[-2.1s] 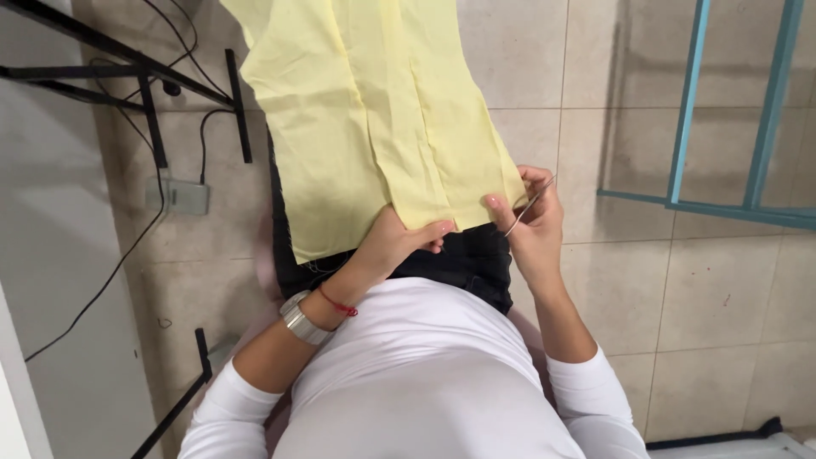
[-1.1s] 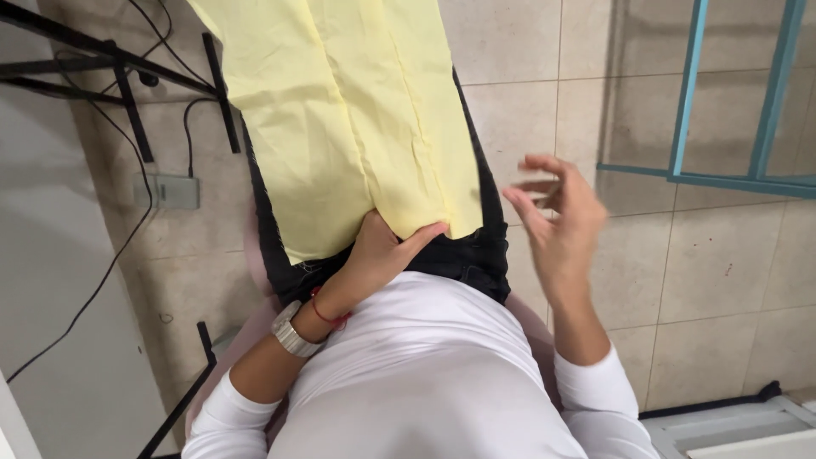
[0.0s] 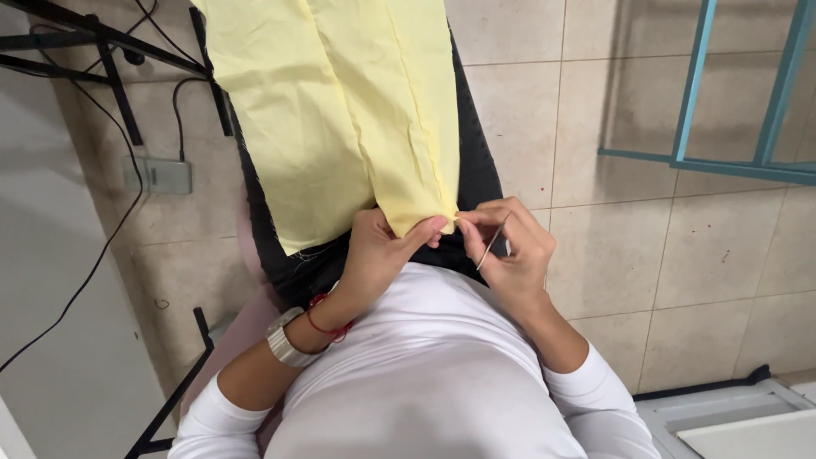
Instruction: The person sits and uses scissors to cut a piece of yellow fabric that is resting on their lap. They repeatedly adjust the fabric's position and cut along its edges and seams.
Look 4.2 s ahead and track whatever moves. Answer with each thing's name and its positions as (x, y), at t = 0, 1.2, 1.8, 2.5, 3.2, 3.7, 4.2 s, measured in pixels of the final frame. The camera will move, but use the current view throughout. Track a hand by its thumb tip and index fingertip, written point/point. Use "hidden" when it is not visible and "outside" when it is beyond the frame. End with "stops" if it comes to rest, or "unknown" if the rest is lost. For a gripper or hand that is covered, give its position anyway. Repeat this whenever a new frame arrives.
small metal scissors: (492, 240) (458, 263) (459, 259) (464, 256) (490, 258) (493, 251) (497, 262)
left hand: (442, 221)/(438, 227) (438, 237)/(428, 224) (435, 232)/(424, 224) (437, 232)/(428, 224) (446, 235)/(436, 229) (427, 238)/(423, 220) (450, 238)/(441, 241)
right hand: (461, 218)/(460, 217) (427, 286)/(447, 282) (431, 280)/(450, 282) (437, 270)/(463, 271) (444, 250)/(454, 227) (470, 218)/(465, 217) (471, 236)/(471, 234)

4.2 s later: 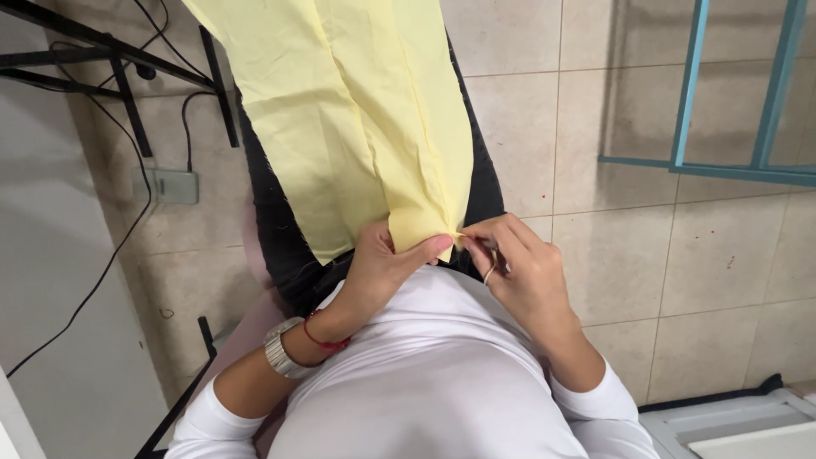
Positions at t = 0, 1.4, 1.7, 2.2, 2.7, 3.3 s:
small metal scissors: (492, 264) (462, 276) (461, 273) (467, 271) (464, 268) (502, 261)
left hand: (445, 241)/(436, 245) (430, 249)/(426, 238) (431, 249)/(426, 237) (434, 245)/(427, 233) (437, 247)/(431, 235) (440, 243)/(431, 226)
right hand: (466, 240)/(466, 237) (438, 289)/(454, 292) (436, 291)/(453, 293) (441, 282)/(454, 288) (438, 282)/(450, 284) (443, 272)/(468, 225)

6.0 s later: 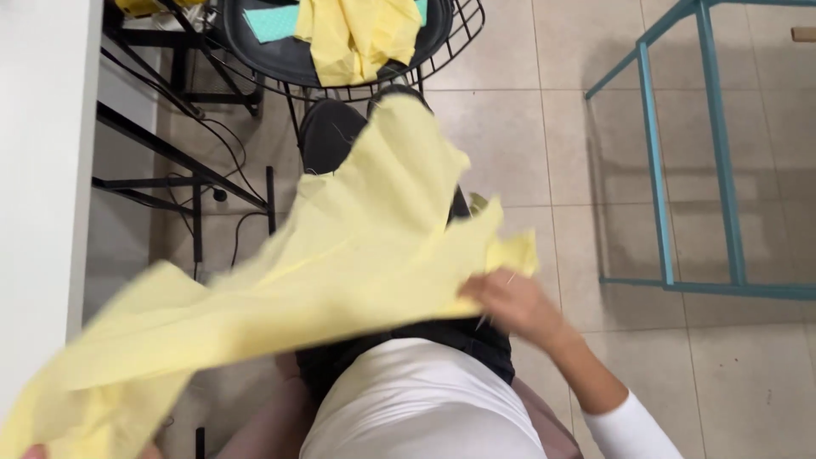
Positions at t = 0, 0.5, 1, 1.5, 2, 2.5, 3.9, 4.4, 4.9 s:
yellow fabric garment: (325, 268) (398, 122) (404, 175) (373, 201) (378, 225) (378, 233) (380, 237) stops
small metal scissors: (495, 300) (503, 276) (510, 255) (516, 237) (471, 287) (469, 289) (442, 272) (444, 305) (433, 310)
right hand: (480, 283)/(473, 280) (667, 257)/(702, 240) (401, 355)/(383, 323) (489, 229)/(497, 210) (442, 291)/(450, 269) (446, 285)/(453, 267) (419, 263)/(422, 257) (424, 330)/(424, 313) (415, 329)/(422, 331)

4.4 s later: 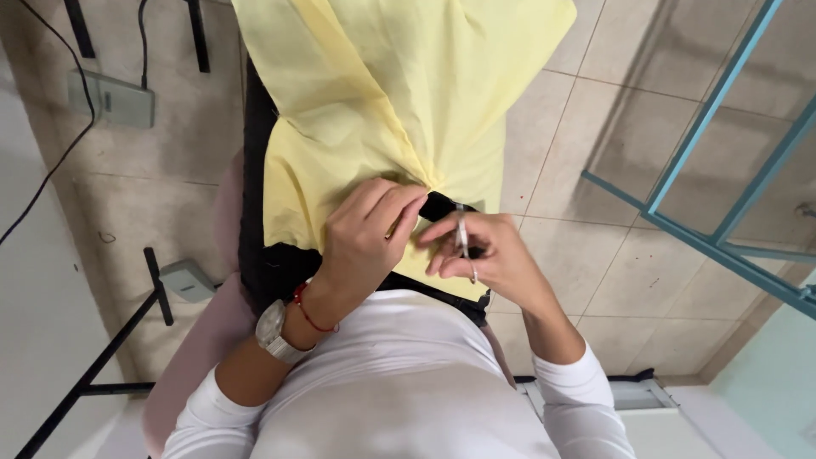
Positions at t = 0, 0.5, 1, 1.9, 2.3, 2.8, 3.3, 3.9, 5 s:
small metal scissors: (463, 237) (442, 230) (442, 228) (443, 232) (443, 230) (457, 222) (459, 225) (467, 249) (441, 239)
left hand: (419, 194)/(423, 193) (417, 192)/(425, 188) (418, 194)/(425, 189) (420, 198)/(429, 192) (418, 198)/(428, 192) (416, 201)/(428, 194) (414, 194)/(422, 195) (417, 196)/(425, 195) (414, 215)/(424, 210)
right hand: (429, 268)/(431, 235) (413, 253)/(420, 253) (413, 250)/(417, 246) (417, 255)/(418, 246) (417, 254)/(419, 245) (420, 247)/(426, 244) (439, 187)/(441, 193) (421, 265)/(435, 252) (415, 275)/(429, 270)

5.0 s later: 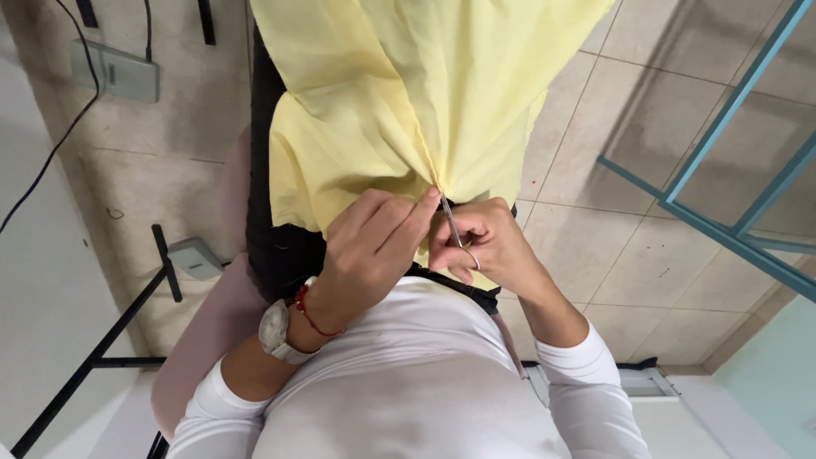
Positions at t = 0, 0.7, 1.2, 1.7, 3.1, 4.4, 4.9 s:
right hand: (425, 268)/(440, 262) (417, 273)/(437, 268) (417, 267)/(437, 266) (415, 269)/(433, 270) (423, 242)/(441, 227) (416, 230)/(442, 234) (417, 233)/(441, 236)

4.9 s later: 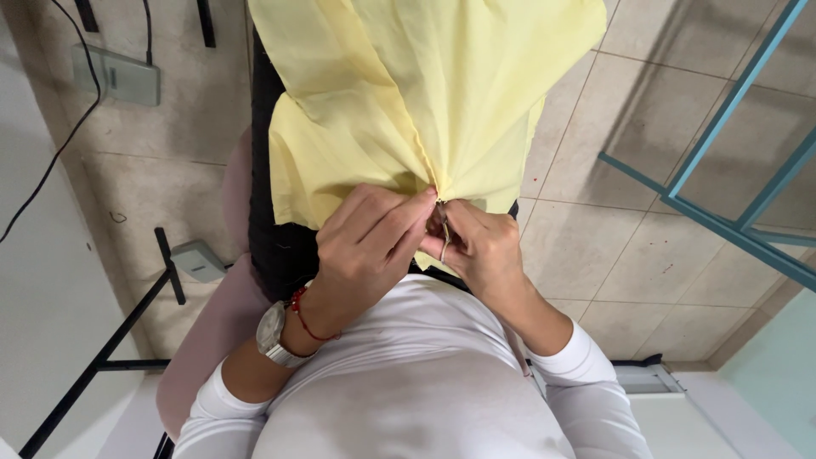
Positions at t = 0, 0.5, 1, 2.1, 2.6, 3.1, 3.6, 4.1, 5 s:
yellow fabric garment: (411, 106) (410, 103) (420, 95) hidden outside outside outside outside (493, 51)
small metal scissors: (444, 229) (491, 246) (501, 230) hidden hidden outside (481, 222) (494, 201) (560, 233)
left hand: (421, 194)/(442, 193) (417, 194)/(429, 190) (418, 208)/(421, 205) unknown
right hand: (418, 231)/(443, 234) (437, 220)/(454, 207) (475, 182)/(472, 178) unknown

